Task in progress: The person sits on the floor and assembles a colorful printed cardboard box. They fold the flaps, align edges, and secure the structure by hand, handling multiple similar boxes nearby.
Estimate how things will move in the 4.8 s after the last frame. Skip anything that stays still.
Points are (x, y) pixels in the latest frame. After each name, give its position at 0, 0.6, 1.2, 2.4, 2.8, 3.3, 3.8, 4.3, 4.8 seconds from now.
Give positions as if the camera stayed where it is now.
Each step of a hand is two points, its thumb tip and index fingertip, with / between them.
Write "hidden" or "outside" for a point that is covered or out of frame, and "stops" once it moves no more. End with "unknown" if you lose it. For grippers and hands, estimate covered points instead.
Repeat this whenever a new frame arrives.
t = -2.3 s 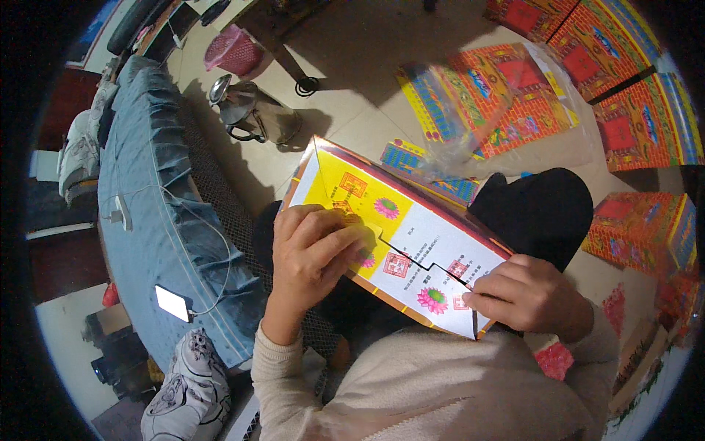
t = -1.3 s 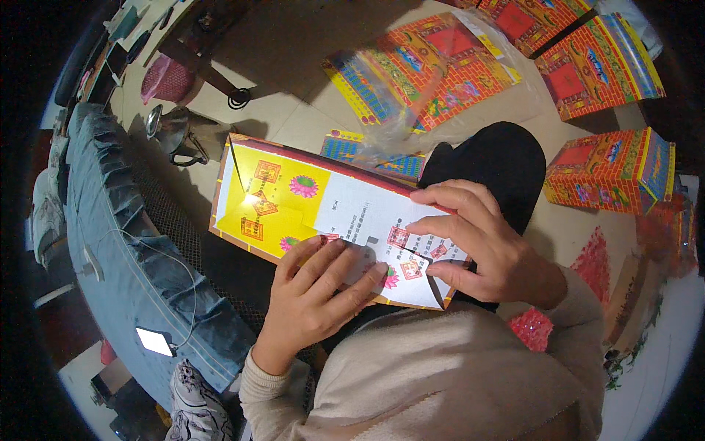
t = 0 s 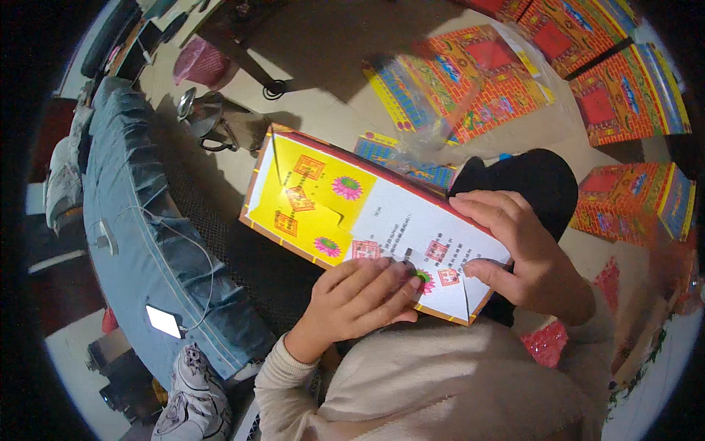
colorful printed cardboard box: (372, 226) (350, 228) (345, 229) (343, 229) (344, 230) (344, 229) (346, 229) (346, 226) (362, 230)
left hand: (411, 305)/(415, 283) (347, 259)/(330, 238) (343, 253)/(331, 226) (340, 248)/(325, 222) (337, 250)/(324, 226) (337, 249)/(327, 224) (342, 248)/(331, 221) (343, 251)/(326, 219) (382, 281)/(387, 269)
right hand: (476, 266)/(464, 204) (394, 252)/(356, 176) (376, 238)/(334, 166) (374, 241)/(324, 187) (373, 244)/(321, 181) (378, 250)/(320, 178) (383, 249)/(336, 201) (401, 237)/(357, 193) (442, 253)/(408, 195)

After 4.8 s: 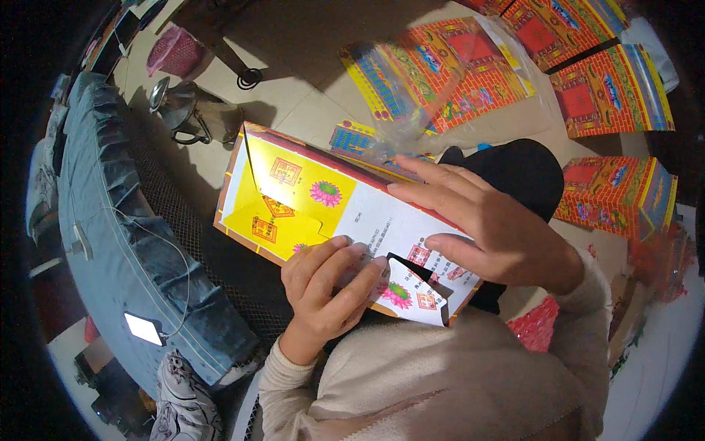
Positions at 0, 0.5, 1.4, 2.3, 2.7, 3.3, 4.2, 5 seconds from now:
colorful printed cardboard box: (347, 225) (352, 219) (356, 220) (355, 220) (348, 220) (325, 218) (326, 219) (321, 223)
left hand: (369, 277)/(375, 265) (369, 267)/(378, 256) (424, 317)/(434, 286) (423, 320)/(436, 287) (401, 325)/(396, 277) (342, 263)/(333, 240) (344, 249)/(313, 215) (302, 241)/(271, 211)
right hand: (433, 247)/(398, 186) (450, 282)/(416, 211) (450, 263)/(426, 186) (461, 266)/(430, 195) (454, 260)/(424, 186) (357, 248)/(313, 167) (378, 243)/(323, 181) (371, 245)/(326, 194)

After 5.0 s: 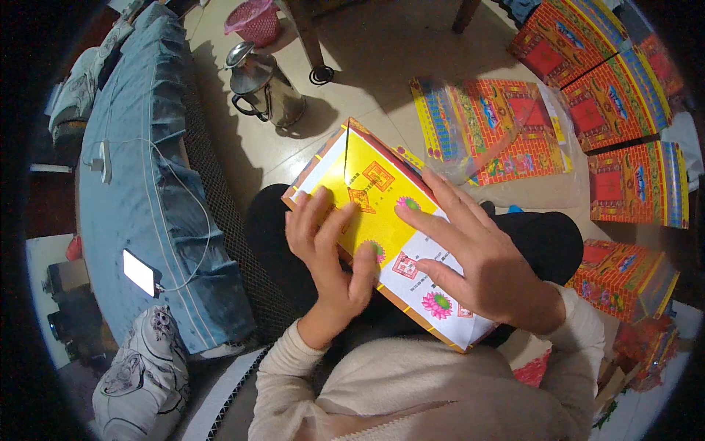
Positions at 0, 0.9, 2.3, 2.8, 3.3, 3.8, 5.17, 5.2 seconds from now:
colorful printed cardboard box: (392, 234) (392, 228) (408, 230) (419, 246) (412, 234) (427, 241) (451, 229) (455, 228)
left hand: (364, 244)/(345, 208) (348, 208)/(327, 177) (364, 212)/(331, 174) (335, 213)/(308, 160) (348, 229)/(328, 147) (382, 321)/(404, 211) (407, 336)/(458, 235) (413, 337)/(462, 239)
right hand: (428, 265)/(410, 210) (418, 237)/(401, 165) (449, 268)/(437, 180) (537, 218)/(545, 158) (522, 257)/(518, 250) (491, 243)/(493, 237) (496, 241)/(492, 243) (496, 240)/(491, 241)

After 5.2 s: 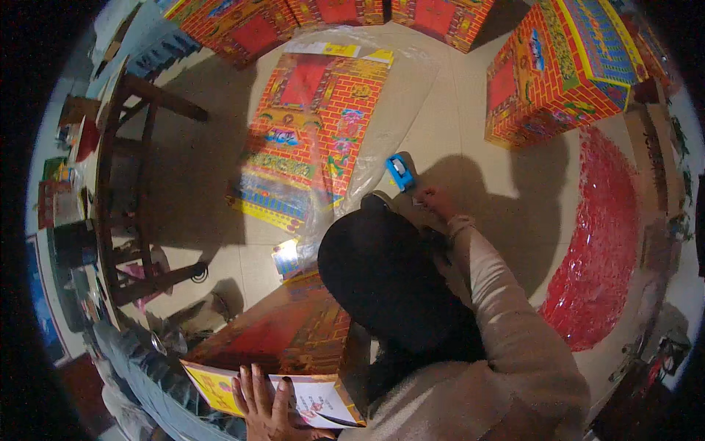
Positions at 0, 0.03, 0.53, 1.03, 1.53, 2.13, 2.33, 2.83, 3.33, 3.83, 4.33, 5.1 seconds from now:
colorful printed cardboard box: (284, 355) (284, 354) (283, 360) (281, 358) (279, 357) (282, 353) (284, 353) (288, 352) (287, 356) (279, 351) (276, 375) (264, 387)
blue tape dispenser: (399, 172) (399, 172) (390, 179) (409, 177) (405, 179) (410, 181) (400, 183) (413, 181) (406, 181) (411, 178) hidden hidden
strip of clear tape: hidden hidden hidden hidden hidden hidden hidden hidden (414, 206) (406, 194) (388, 169) (290, 405)
right hand: (417, 194)/(418, 197) (415, 195)/(415, 198) (400, 201)/(399, 203) (417, 200)/(418, 202) (408, 197)/(406, 200) (412, 209)/(415, 207) (400, 209)/(402, 210) (415, 198)/(416, 206) (414, 201)/(412, 209) (402, 209)/(404, 207) (397, 173)/(387, 162) (337, 413)/(283, 402)

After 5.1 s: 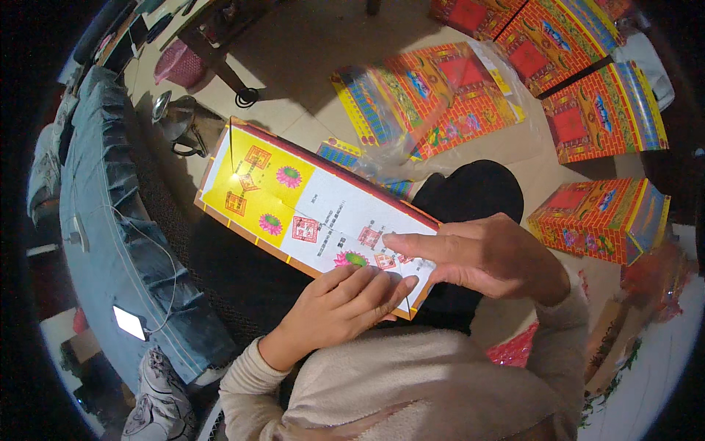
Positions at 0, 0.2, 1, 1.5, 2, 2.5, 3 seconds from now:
strip of clear tape: (380, 247) (369, 248) (384, 236) (384, 226) (401, 199) hidden hidden
left hand: (382, 304)/(409, 281) (383, 306)/(411, 283) (380, 301)/(414, 283) (394, 318)/(410, 286) (410, 285)/(414, 241) (425, 268)/(438, 225) (431, 269)/(442, 228)
right hand: (431, 282)/(389, 236) (421, 283)/(376, 237) (436, 260)/(401, 215) (422, 265)/(401, 206) (440, 269)/(415, 208) (446, 265)/(429, 206) (488, 235)/(498, 179)

